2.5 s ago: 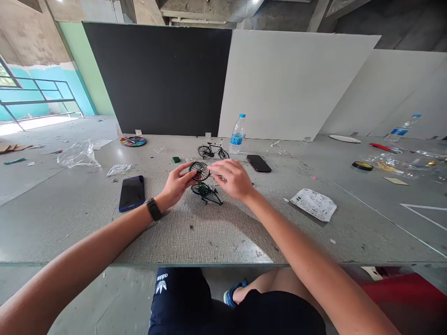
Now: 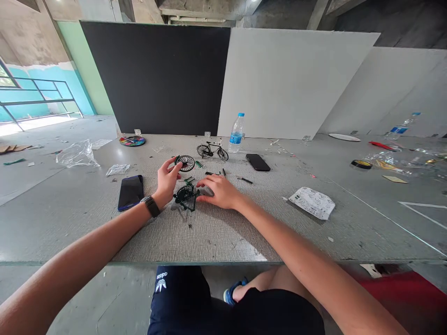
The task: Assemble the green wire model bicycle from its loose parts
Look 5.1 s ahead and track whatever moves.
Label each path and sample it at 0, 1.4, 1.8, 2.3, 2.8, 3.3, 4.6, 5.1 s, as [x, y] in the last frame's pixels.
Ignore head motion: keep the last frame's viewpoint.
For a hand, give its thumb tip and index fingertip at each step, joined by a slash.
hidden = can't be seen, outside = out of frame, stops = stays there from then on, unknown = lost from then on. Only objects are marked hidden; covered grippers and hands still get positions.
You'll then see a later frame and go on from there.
model bicycle wheel with green fork: [185, 164] [177, 157] [184, 162] [195, 171] [201, 176] stops
left hand: [182, 162]/[178, 157] [174, 158]/[169, 153] [182, 161]/[177, 157] [194, 169]/[191, 165] [199, 173]/[197, 168] stops
right hand: [195, 200]/[197, 188] [178, 180]/[180, 181] [196, 161]/[198, 158] [210, 169]/[217, 169] [209, 169]/[217, 173] [209, 172]/[217, 176] stops

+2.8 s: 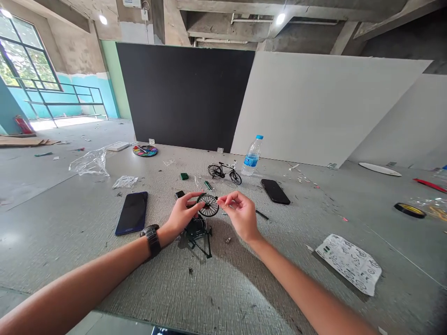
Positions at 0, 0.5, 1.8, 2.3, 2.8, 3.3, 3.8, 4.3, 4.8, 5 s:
model bicycle wheel with green fork: [208, 205] [208, 207] [210, 207] [209, 207] [208, 206] [206, 203] [205, 202] [204, 202] [199, 197] [199, 197]
left hand: [206, 202]/[204, 193] [206, 203]/[204, 196] [209, 204]/[206, 196] [210, 204]/[206, 196] [210, 206]/[206, 194] [207, 202]/[203, 192] [207, 202]/[201, 192] [205, 201]/[200, 192] [201, 196]/[194, 187] [201, 196]/[194, 187]
right hand: [218, 200]/[227, 206] [217, 203]/[226, 210] [220, 205]/[229, 212] [219, 206]/[228, 213] [218, 208]/[225, 214] [231, 196]/[232, 195] [231, 207]/[227, 207] [232, 208]/[228, 209] [246, 202]/[243, 205] [248, 214]/[248, 216]

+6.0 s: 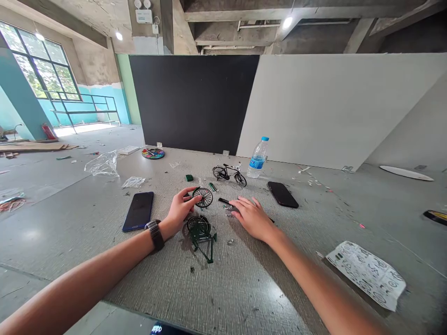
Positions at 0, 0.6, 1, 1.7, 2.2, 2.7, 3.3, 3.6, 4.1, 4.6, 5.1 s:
model bicycle wheel with green fork: [203, 197] [193, 185] [188, 181] [194, 186] [198, 189] [223, 204] [226, 209] stops
left hand: [203, 196]/[198, 189] [193, 185]/[187, 178] [189, 179]/[183, 173] [194, 184]/[189, 178] [199, 187]/[194, 181] [227, 202]/[221, 194] [229, 206]/[223, 199] stops
right hand: [235, 211]/[228, 204] [230, 210]/[226, 210] [198, 245]/[193, 222] [203, 207]/[203, 208] [214, 200]/[213, 203] [227, 200]/[225, 203] [228, 206]/[228, 209] stops

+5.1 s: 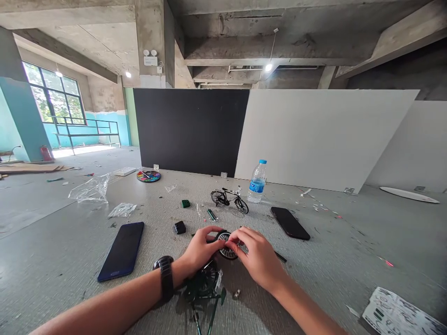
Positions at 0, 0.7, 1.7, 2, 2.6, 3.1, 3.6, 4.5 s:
right hand: [228, 240]/[230, 244] [227, 239]/[230, 243] [229, 239]/[224, 234] [230, 238]/[223, 237] [227, 240]/[222, 239] stops

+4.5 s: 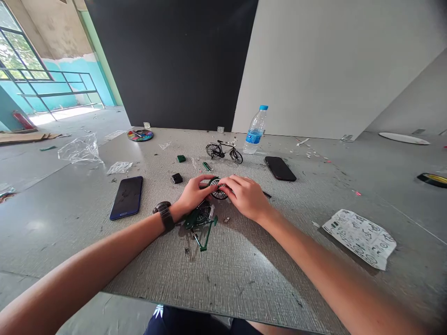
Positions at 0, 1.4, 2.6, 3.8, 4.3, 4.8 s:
right hand: [221, 186]/[220, 186] [224, 185]/[220, 185] [216, 194]/[217, 188] [223, 182]/[225, 184] stops

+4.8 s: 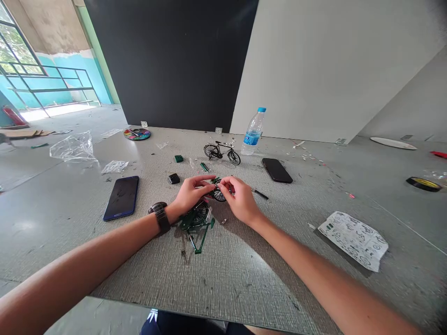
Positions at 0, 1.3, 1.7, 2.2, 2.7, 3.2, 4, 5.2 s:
left hand: [217, 185]/[217, 178] [215, 187]/[218, 182] [215, 186]/[217, 182] [215, 186]/[217, 180] [214, 184]/[215, 178] [216, 182]/[214, 183] [218, 186]/[212, 184] [218, 191]/[212, 187]

